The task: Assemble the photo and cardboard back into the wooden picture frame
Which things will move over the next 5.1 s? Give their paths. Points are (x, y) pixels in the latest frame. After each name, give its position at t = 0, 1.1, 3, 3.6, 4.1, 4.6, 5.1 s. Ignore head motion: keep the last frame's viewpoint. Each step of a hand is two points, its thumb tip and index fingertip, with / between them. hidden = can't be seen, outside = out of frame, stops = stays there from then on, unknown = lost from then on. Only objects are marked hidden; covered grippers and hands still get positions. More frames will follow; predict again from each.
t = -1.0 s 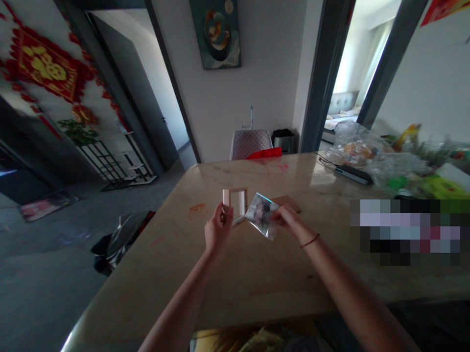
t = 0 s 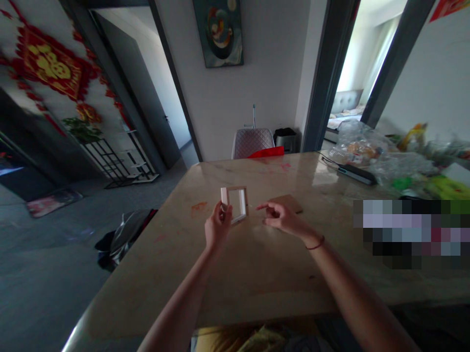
wooden picture frame: (235, 204) (236, 208) (233, 215) stops
square photo: (270, 226) (271, 230) (271, 226) (269, 227) (269, 226) (271, 221) (261, 209)
left hand: (230, 207)/(226, 204) (225, 205)/(228, 208) (255, 237)/(255, 237) (259, 235)/(257, 233) (260, 236)/(259, 231) (260, 235)/(260, 229) (249, 217)/(243, 205)
right hand: (264, 224)/(255, 213) (258, 223)/(256, 220) (277, 215)/(284, 223) (281, 216)/(283, 225) (277, 209)/(279, 217) (272, 217)/(271, 215) (267, 207)/(266, 205)

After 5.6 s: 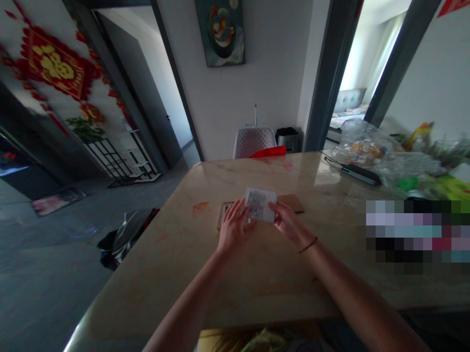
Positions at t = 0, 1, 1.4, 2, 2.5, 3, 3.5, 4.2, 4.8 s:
wooden picture frame: (234, 215) (234, 215) (234, 215) (234, 215) (236, 215) (255, 219) stops
square photo: (261, 205) (251, 202) (249, 200) (261, 202) (266, 199) (263, 206) (257, 214) (254, 215) (252, 214)
left hand: (254, 221)/(253, 207) (244, 212)/(245, 215) (247, 214)/(248, 209) (227, 208)/(226, 204) (229, 218)/(224, 209) (241, 220)/(239, 214) (250, 227)/(240, 212) (249, 227)/(242, 214) (244, 224)/(239, 213)
right hand: (268, 203)/(265, 201) (269, 203)/(268, 204) (259, 211)/(261, 214) (270, 203)/(272, 206) (278, 203)/(281, 202) (276, 201)/(274, 198) (267, 205)/(265, 200) (263, 205)/(262, 206) (265, 210)/(260, 202)

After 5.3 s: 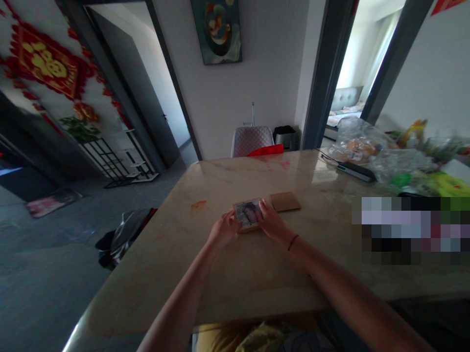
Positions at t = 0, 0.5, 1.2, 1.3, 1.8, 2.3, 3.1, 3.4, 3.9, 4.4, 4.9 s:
brown cardboard backing: (285, 202) (285, 202) (282, 200) (282, 200) (272, 191) (262, 210) (253, 214) stops
left hand: (241, 221)/(239, 212) (240, 221)/(239, 212) (239, 221)/(240, 217) (239, 221)/(241, 218) (240, 220)/(243, 219) (240, 218)/(243, 216) (249, 224)/(243, 214) stops
right hand: (257, 212)/(257, 201) (256, 213)/(257, 203) (276, 208)/(283, 200) (278, 204)/(282, 202) (286, 189)/(281, 192) (277, 200)/(269, 200) (267, 210)/(262, 206) stops

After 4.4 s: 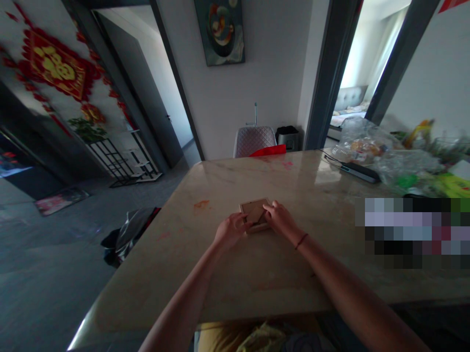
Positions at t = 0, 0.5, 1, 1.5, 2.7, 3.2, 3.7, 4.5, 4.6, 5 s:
wooden picture frame: (258, 216) (259, 216) (259, 216) (259, 217) (257, 215) (250, 207) (252, 201) (249, 199) stops
brown cardboard backing: (256, 213) (258, 213) (258, 213) (258, 214) (256, 212) (249, 205) (252, 199) hidden hidden hidden
left hand: (251, 222)/(248, 215) (250, 223)/(248, 218) (248, 222)/(243, 210) (249, 223)/(247, 213) (251, 222)/(244, 225) (247, 223)/(242, 199) (241, 217)/(250, 202) (246, 211)/(247, 206) (243, 209)/(245, 205) (240, 209)/(244, 206)
right hand: (268, 212)/(263, 207) (268, 211)/(264, 206) (274, 211)/(272, 213) (272, 211)/(270, 214) (268, 210)/(268, 208) (261, 209)/(260, 202) (270, 198)/(263, 199) (264, 205)/(262, 202) stops

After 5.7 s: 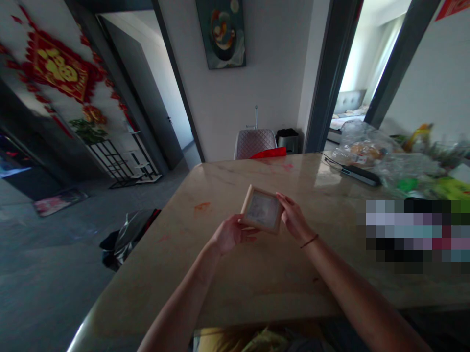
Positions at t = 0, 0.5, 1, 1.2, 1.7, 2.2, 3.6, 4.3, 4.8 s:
wooden picture frame: (262, 209) (259, 206) (254, 204) (251, 205) (250, 213) (259, 212) (258, 215) stops
square photo: (262, 209) (259, 205) (255, 203) (253, 204) (253, 213) hidden hidden hidden hidden
left hand: (244, 216)/(255, 220) (247, 220)/(253, 213) (237, 212)/(247, 210) (235, 210)/(254, 217) (243, 221)/(255, 227) (246, 219)/(251, 218) (257, 230)/(245, 209) (231, 207)/(231, 216) (218, 204)/(228, 224)
right hand: (278, 198)/(275, 194) (275, 199)/(269, 197) (271, 204)/(267, 199) (269, 206)/(264, 202) (263, 215)/(259, 205) (259, 215)/(256, 208) (268, 208)/(270, 211) (280, 194)/(282, 212) (282, 195)/(284, 216)

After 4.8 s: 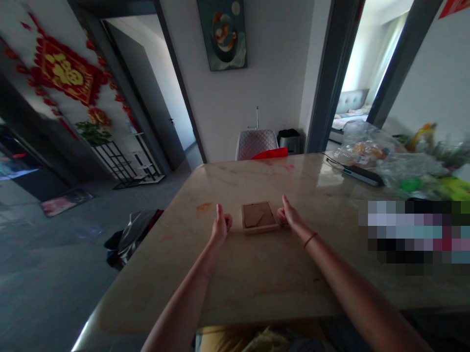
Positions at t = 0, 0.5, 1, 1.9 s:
left hand: (220, 205)/(229, 224) (227, 207)/(230, 218) (234, 223)/(230, 207) (241, 216)/(241, 221)
right hand: (283, 195)/(285, 217) (282, 197)/(282, 213) (287, 216)/(280, 195) (273, 209)/(276, 217)

